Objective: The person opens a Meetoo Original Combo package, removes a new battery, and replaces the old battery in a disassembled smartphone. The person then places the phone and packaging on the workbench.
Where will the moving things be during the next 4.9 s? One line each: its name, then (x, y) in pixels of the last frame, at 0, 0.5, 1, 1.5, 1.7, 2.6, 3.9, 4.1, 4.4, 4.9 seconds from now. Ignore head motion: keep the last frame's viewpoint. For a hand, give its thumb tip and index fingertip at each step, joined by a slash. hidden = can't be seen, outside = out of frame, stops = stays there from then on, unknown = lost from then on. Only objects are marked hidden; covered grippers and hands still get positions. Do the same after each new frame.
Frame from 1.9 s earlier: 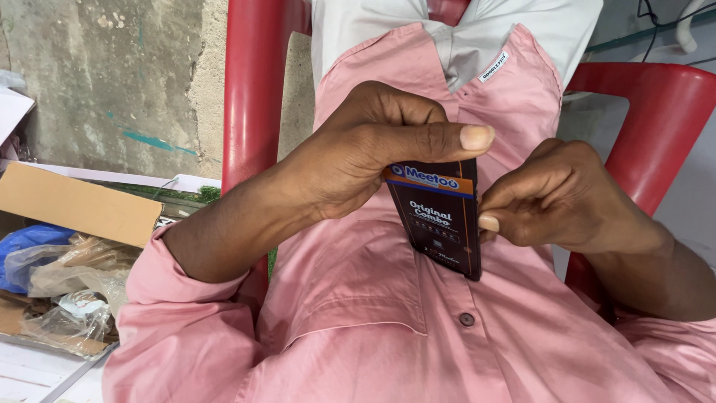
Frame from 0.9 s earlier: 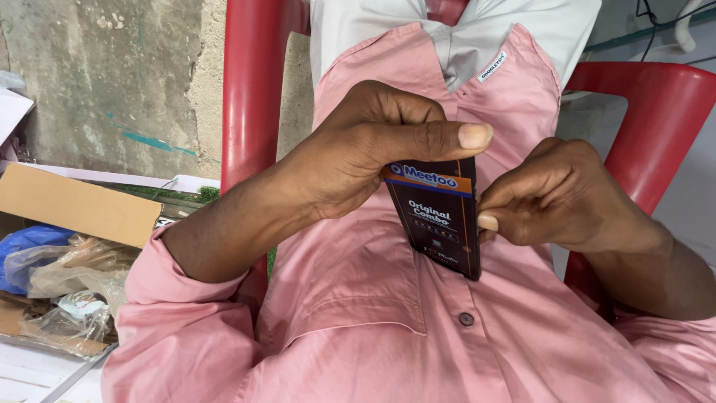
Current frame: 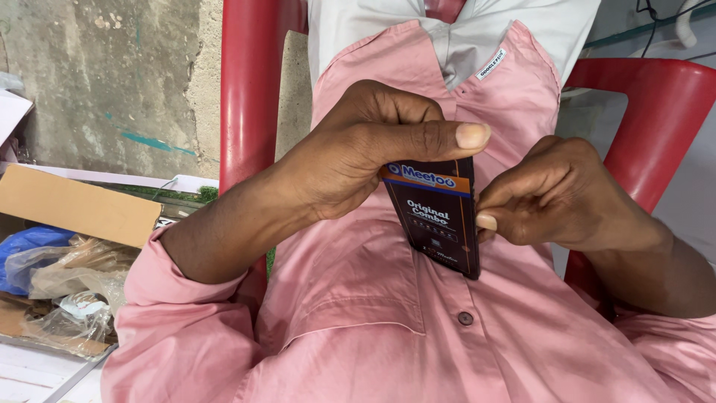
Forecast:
left hand: (466, 132)/(447, 171) (465, 134)/(445, 172) (465, 132)/(449, 171) (490, 120)/(456, 159) (493, 116)/(458, 154) (502, 114)/(457, 155) (494, 120)/(460, 156) (494, 120)/(460, 156) (497, 122)/(462, 161) (491, 122)/(465, 160)

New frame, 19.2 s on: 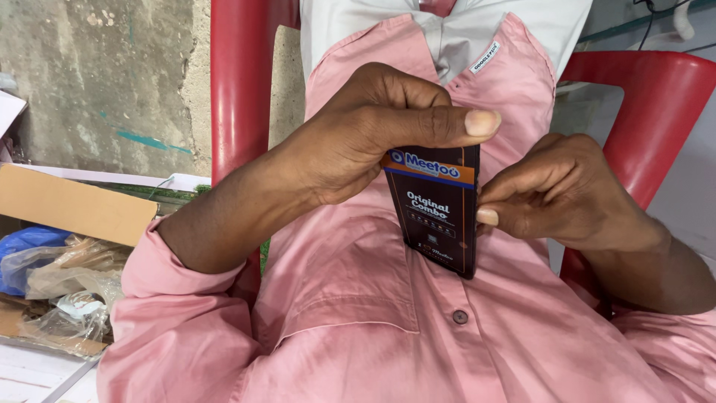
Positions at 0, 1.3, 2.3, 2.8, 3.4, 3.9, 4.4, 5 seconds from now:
opened smartphone with black Meetoo screen film: (434, 207) (436, 208) (444, 136) (450, 128) (447, 84) outside outside outside
left hand: (473, 120)/(447, 157) (473, 122)/(453, 159) outside/(466, 54) (387, 7)/(469, 37) outside outside outside outside
right hand: (487, 216)/(478, 206) (487, 215)/(480, 205) (505, 144)/(486, 133) (507, 142)/(486, 128) (506, 92)/(478, 86) outside outside outside

